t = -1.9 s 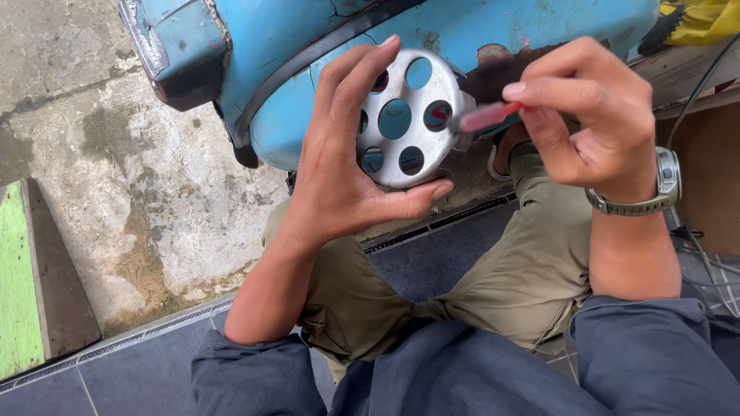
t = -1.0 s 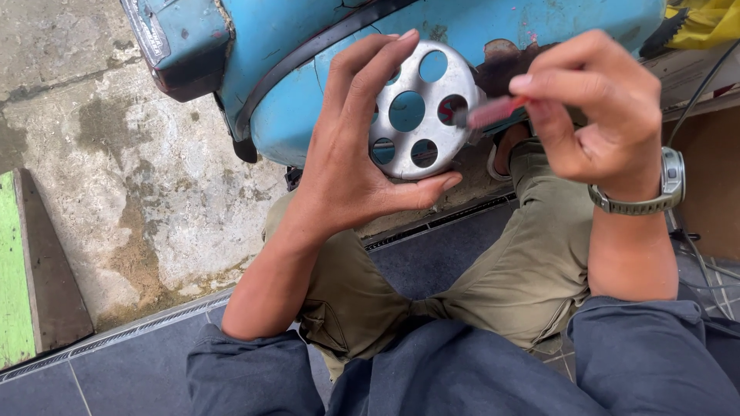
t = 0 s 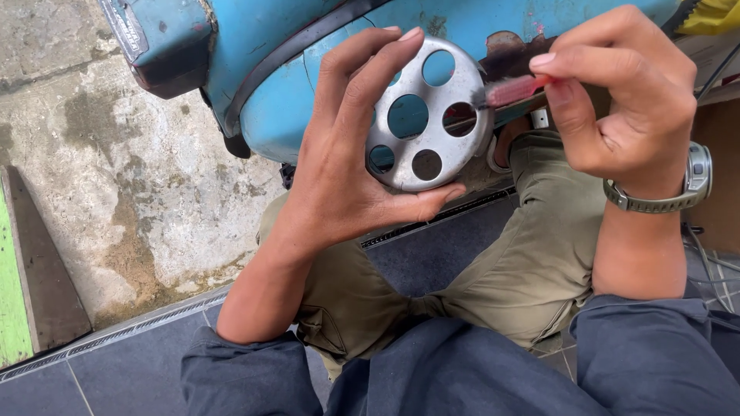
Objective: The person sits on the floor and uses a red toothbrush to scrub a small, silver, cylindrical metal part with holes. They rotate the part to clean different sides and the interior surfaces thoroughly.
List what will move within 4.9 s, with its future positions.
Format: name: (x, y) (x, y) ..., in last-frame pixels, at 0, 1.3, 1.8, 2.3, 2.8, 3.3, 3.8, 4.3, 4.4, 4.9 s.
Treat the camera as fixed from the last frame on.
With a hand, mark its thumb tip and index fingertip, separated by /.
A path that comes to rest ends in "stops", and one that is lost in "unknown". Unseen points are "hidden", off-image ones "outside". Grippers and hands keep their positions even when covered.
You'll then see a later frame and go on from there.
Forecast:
red toothbrush: (535, 83) (524, 121) (537, 88) (526, 117) (526, 121) (535, 104) (521, 127) (531, 108) (521, 123) (529, 108)
right hand: (536, 74)/(538, 71) (528, 97)/(525, 92) (536, 80)/(535, 75) (528, 99)/(526, 93) (529, 100)/(524, 95) (529, 96)/(526, 91) (523, 104)/(518, 104) (530, 85)/(523, 86) (524, 99)/(516, 98) (530, 91)/(522, 88)

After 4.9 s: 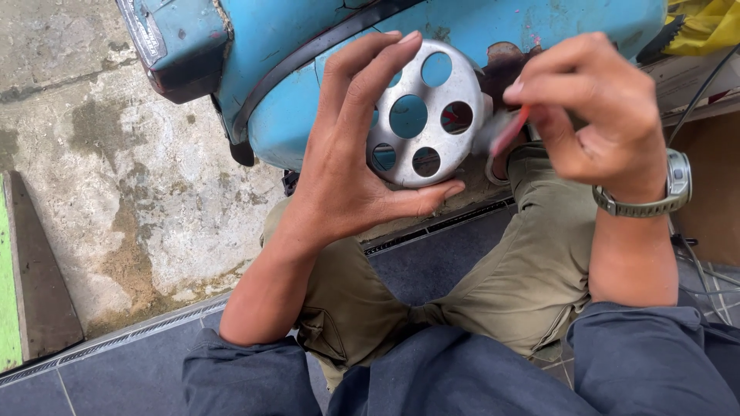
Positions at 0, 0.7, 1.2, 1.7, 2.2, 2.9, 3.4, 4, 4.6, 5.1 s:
red toothbrush: (521, 116) (514, 128) (525, 107) (522, 112) (513, 131) (517, 117) (518, 118) (517, 118) (518, 116) (516, 112)

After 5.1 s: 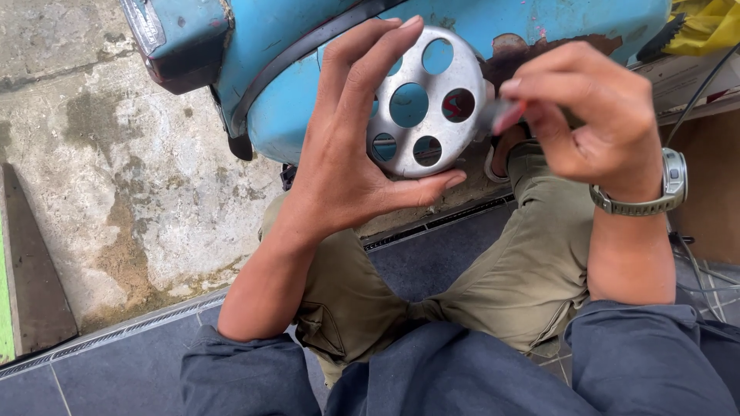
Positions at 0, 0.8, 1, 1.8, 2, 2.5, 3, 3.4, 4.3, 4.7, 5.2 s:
silver round metal part with holes: (415, 104) (415, 109) (416, 105) (415, 107) (415, 105) (413, 106) (415, 109) (414, 107) (417, 109) (418, 105) (427, 94)
red toothbrush: (519, 109) (511, 126) (524, 90) (509, 130) (521, 97) (509, 125) (516, 111) (509, 127) (515, 120) (515, 119) (526, 95)
left hand: (463, 175)/(415, 32) (461, 177)/(415, 37) (462, 175)/(416, 35) (460, 177)/(415, 34) (461, 175)/(416, 34) (461, 175)/(414, 35) (461, 177)/(414, 36) (462, 176)/(414, 35) (463, 179)/(417, 37) (462, 178)/(420, 35) (468, 159)/(402, 19)
right hand: (521, 104)/(509, 95) (522, 110)/(507, 102) (520, 92)/(511, 82) (520, 114)/(505, 105) (517, 96)/(509, 88) (517, 113)/(504, 105) (519, 101)/(508, 95) (518, 114)/(502, 106) (526, 110)/(508, 102) (531, 111)/(513, 105) (530, 93)/(524, 87)

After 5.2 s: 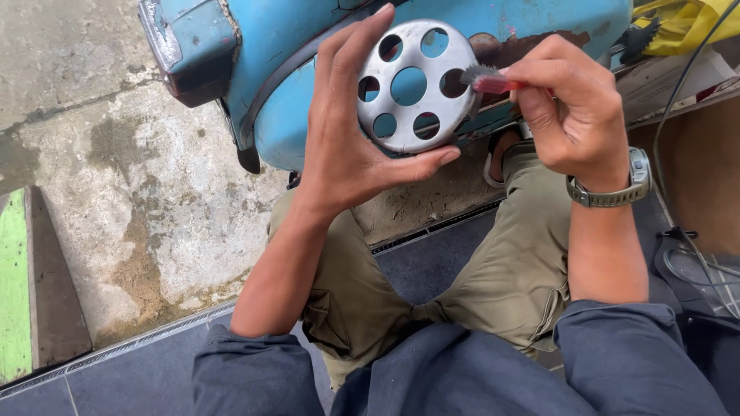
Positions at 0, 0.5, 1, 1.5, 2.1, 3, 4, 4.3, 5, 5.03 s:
silver round metal part with holes: (413, 87) (415, 86) (413, 116) (416, 137) (422, 143) (412, 147) (417, 151) (413, 158) (407, 153) (407, 154)
red toothbrush: (509, 86) (515, 88) (528, 113) (534, 133) (541, 146) (491, 171) (509, 162) (513, 161) (510, 168) (502, 172)
left hand: (457, 148)/(384, 17) (428, 152)/(351, 34) (391, 175)/(375, 64) (402, 188)/(380, 99) (366, 177)/(388, 93) (369, 175)/(369, 90) (371, 179)/(375, 93) (357, 173)/(383, 99) (332, 165)/(377, 96) (332, 165)/(378, 96)
right hand: (513, 84)/(506, 78) (518, 99)/(529, 86) (522, 115)/(525, 103) (528, 142)/(542, 127) (535, 150)/(543, 139) (491, 166)/(493, 160) (505, 164)/(507, 157) (508, 165)/(519, 157) (499, 168)/(507, 168) (493, 172)/(500, 171)

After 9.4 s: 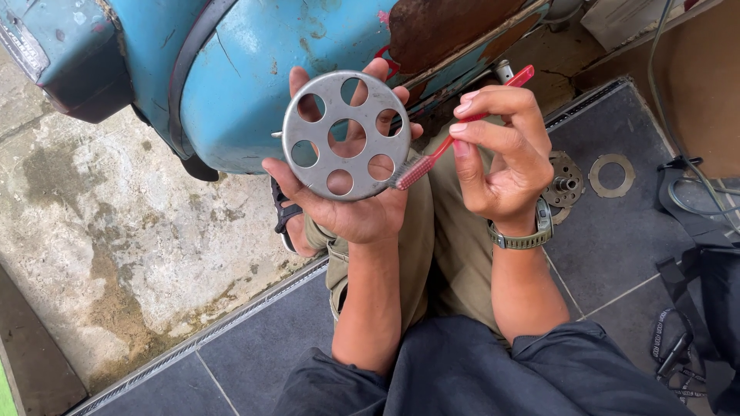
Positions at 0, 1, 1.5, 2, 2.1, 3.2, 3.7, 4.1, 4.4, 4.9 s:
red toothbrush: (465, 128) (469, 122) (459, 133) (476, 118) (463, 132) (476, 123) (469, 126) (471, 127) (463, 127) (462, 118)
left hand: (268, 160)/(300, 70) (281, 167)/(302, 69) (282, 153)/(315, 59) (285, 151)/(328, 60) (285, 148)/(330, 59) (276, 153)/(347, 58) (279, 156)/(348, 62) (278, 150)/(346, 62) stops
right hand: (454, 134)/(458, 131) (459, 131)/(461, 125) (453, 137)/(454, 133) (464, 126)/(467, 121) (456, 135)/(457, 131) (465, 132)/(466, 124) (459, 135)/(462, 126) (462, 130)/(467, 123) (452, 127)/(459, 122) (457, 120)/(461, 114)

